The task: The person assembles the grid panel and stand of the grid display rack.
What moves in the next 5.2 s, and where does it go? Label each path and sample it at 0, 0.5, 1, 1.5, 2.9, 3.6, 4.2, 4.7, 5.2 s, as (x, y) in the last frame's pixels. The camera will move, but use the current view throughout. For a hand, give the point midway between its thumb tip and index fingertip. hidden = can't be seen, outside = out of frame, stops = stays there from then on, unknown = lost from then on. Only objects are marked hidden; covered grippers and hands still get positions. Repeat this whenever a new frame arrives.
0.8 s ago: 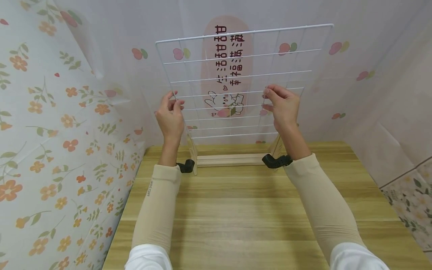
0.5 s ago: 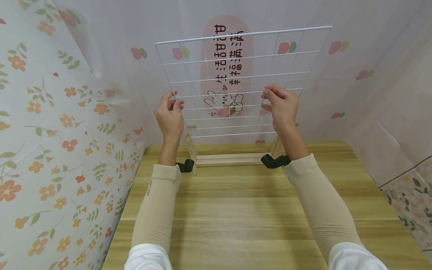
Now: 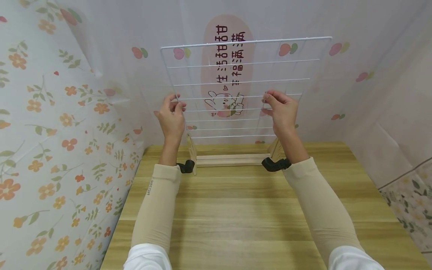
white wire grid panel: (239, 97) (239, 97) (239, 97) (239, 97) (239, 99) (240, 104) (240, 107) (240, 111) (239, 113)
left hand: (182, 98) (181, 99) (181, 99) (181, 99) (181, 100) (183, 104) (185, 107) (187, 112) (187, 114)
right hand: (267, 93) (270, 94) (298, 87) (329, 71) (309, 76) (305, 84) (302, 91) (299, 94) (298, 98)

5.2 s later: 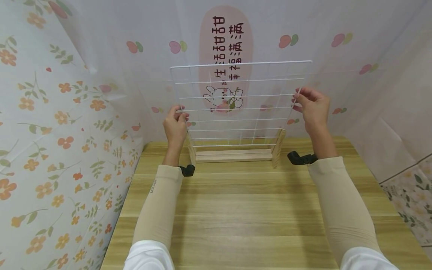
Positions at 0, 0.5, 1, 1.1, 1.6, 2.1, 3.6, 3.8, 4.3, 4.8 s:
white wire grid panel: (238, 109) (238, 112) (238, 114) (238, 114) (238, 117) (237, 119) (237, 123) stops
left hand: (185, 111) (187, 113) (188, 116) (188, 117) (188, 119) stops
right hand: (298, 92) (297, 96) (296, 99) (295, 99) (294, 100) (293, 103) (291, 109) stops

